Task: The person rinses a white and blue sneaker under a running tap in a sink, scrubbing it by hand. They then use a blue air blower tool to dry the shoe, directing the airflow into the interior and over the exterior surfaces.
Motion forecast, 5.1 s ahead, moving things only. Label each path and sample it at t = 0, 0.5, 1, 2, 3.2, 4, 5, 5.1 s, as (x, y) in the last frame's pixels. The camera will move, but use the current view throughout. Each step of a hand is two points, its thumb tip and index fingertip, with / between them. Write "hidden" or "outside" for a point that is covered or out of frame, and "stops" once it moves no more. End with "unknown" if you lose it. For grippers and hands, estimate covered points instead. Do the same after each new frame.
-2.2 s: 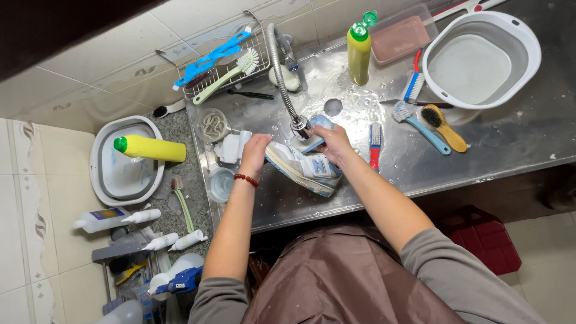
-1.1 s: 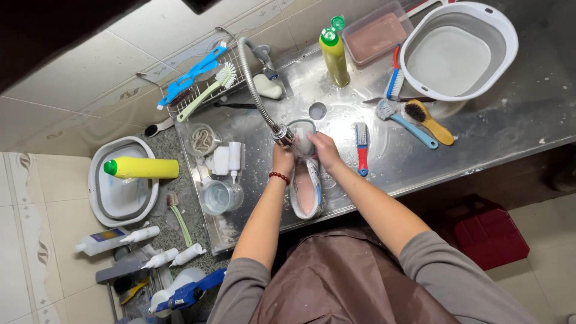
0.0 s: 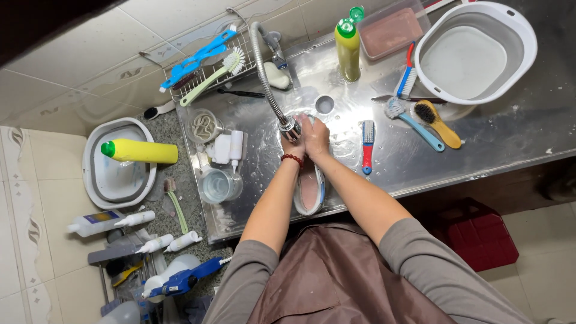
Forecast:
white and blue sneaker: (308, 176) (308, 167) (301, 149) (289, 143) (296, 115) (302, 121) (318, 121) (320, 119)
left hand: (299, 120)/(299, 125) (310, 169)/(288, 144) (297, 160)/(282, 140) (291, 159)/(276, 135) (301, 146)/(292, 141) (298, 138)/(291, 125) (304, 149)/(303, 145) (302, 144)/(302, 143)
right hand: (302, 115)/(302, 123) (310, 117)/(304, 113) (312, 164)/(312, 156) (302, 150)/(301, 146) (309, 147)/(311, 150) (305, 156)/(303, 157) (315, 153)/(333, 114) (317, 154)/(337, 115)

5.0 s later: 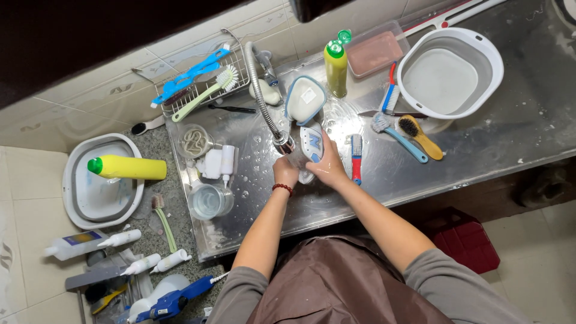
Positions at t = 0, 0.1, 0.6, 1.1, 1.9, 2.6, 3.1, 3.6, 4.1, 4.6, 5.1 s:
white and blue sneaker: (308, 135) (310, 133) (318, 132) (315, 132) (306, 123) (287, 154) (282, 156) (291, 163) (295, 165) (291, 170) (299, 165)
left hand: (294, 163)/(293, 159) (292, 158)/(292, 157) (310, 144)/(305, 150) (314, 162)/(319, 160) (297, 167)/(281, 152) (277, 158)/(284, 160) (271, 161)/(270, 162) (272, 166)/(286, 168) (278, 168)/(285, 183) (275, 174)/(291, 176) (284, 174)/(301, 178)
right hand: (307, 165)/(322, 128) (309, 166)/(326, 129) (313, 167)/(333, 132) (309, 157)/(327, 126) (312, 163)/(308, 163) (301, 170)/(309, 166) (297, 158)/(298, 155) (285, 161)/(284, 157) (296, 148)/(290, 144) (291, 159)/(287, 150) (295, 164)/(294, 154)

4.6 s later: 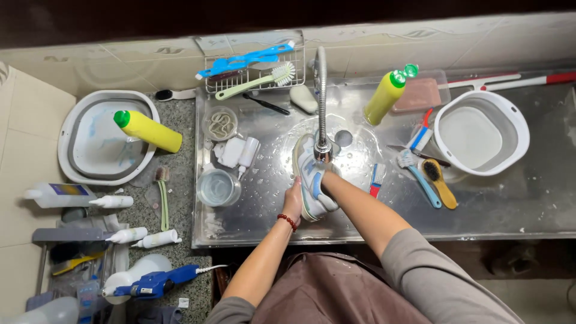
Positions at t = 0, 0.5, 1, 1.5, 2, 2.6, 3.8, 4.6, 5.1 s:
white and blue sneaker: (311, 178) (320, 176) (316, 173) (308, 154) (305, 153) (298, 157) (347, 145) (378, 174) (375, 179)
left hand: (297, 177)/(310, 185) (307, 180)/(320, 189) (302, 177)/(316, 179) (292, 170)/(302, 165) (288, 167)/(297, 164) (279, 166)/(290, 167) (325, 168)/(323, 164) (336, 156)/(343, 157) (338, 165)/(335, 162)
right hand: (312, 168)/(312, 158) (314, 174)/(315, 164) (325, 188)/(325, 181) (323, 187)/(327, 190) (319, 182)/(317, 183) (313, 170)/(307, 166) (341, 178)/(353, 167) (379, 196)/(380, 177) (375, 189)/(377, 174)

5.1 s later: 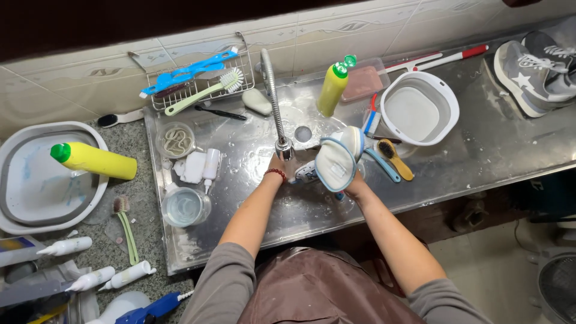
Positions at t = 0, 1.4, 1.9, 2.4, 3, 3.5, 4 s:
white and blue sneaker: (329, 164) (326, 166) (327, 167) (327, 166) (346, 154) stops
left hand: (295, 160)/(291, 158) (327, 174)/(293, 159) (308, 175)/(308, 166) (267, 154)/(282, 152) (291, 157)/(305, 156) (309, 164)/(311, 158) (309, 169)/(306, 169)
right hand: (330, 170)/(329, 157) (324, 181)/(316, 177) (319, 183)/(313, 173) (338, 185)/(333, 170) (376, 147)/(380, 137) (375, 145)/(377, 133) (373, 142)/(373, 132)

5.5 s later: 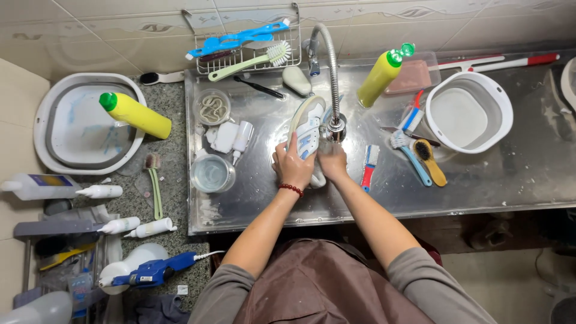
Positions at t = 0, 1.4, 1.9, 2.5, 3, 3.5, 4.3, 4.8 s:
white and blue sneaker: (308, 135) (312, 124) (321, 135) (331, 130) (339, 132) (356, 147) (372, 145) (374, 144)
left hand: (315, 153)/(295, 134) (319, 150)/(299, 126) (312, 148)/(301, 138) (327, 155)/(314, 131) (327, 154)/(322, 156) (340, 163)/(336, 157) (346, 156)/(341, 155) (341, 152)/(341, 153)
right hand: (318, 148)/(325, 144) (320, 148)/(316, 155) (339, 150)/(335, 147) (330, 163)/(328, 164) (352, 163)/(358, 165) (377, 141)/(352, 141) (393, 149)/(371, 139) (390, 150)/(366, 139)

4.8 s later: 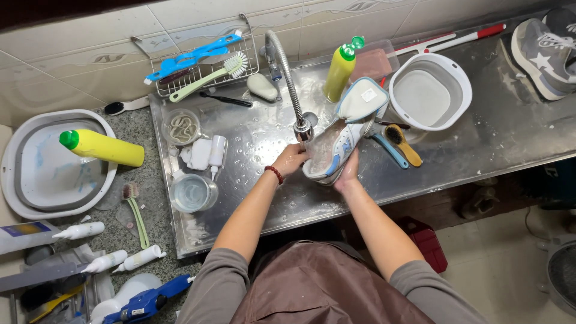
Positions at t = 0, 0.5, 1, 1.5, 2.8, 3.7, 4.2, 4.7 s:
white and blue sneaker: (342, 140) (346, 138) (341, 137) (347, 142) (367, 139) (345, 168) (318, 168) (270, 192)
small metal tap handle: (275, 73) (275, 73) (275, 73) (275, 73) (279, 65) (274, 103) stops
left hand: (312, 154)/(312, 154) (313, 159)/(306, 156) (318, 153)/(307, 158) (319, 159)/(310, 150) (298, 93)/(300, 63) (294, 181)/(285, 164) (287, 196)/(288, 182) (227, 197)/(222, 190)
right hand: (357, 142)/(333, 136) (357, 148)/(337, 137) (356, 141)/(341, 134) (357, 141)/(345, 141) (384, 122)/(363, 112) (370, 121)/(360, 105) (358, 120)/(340, 125) (274, 176)/(264, 188)

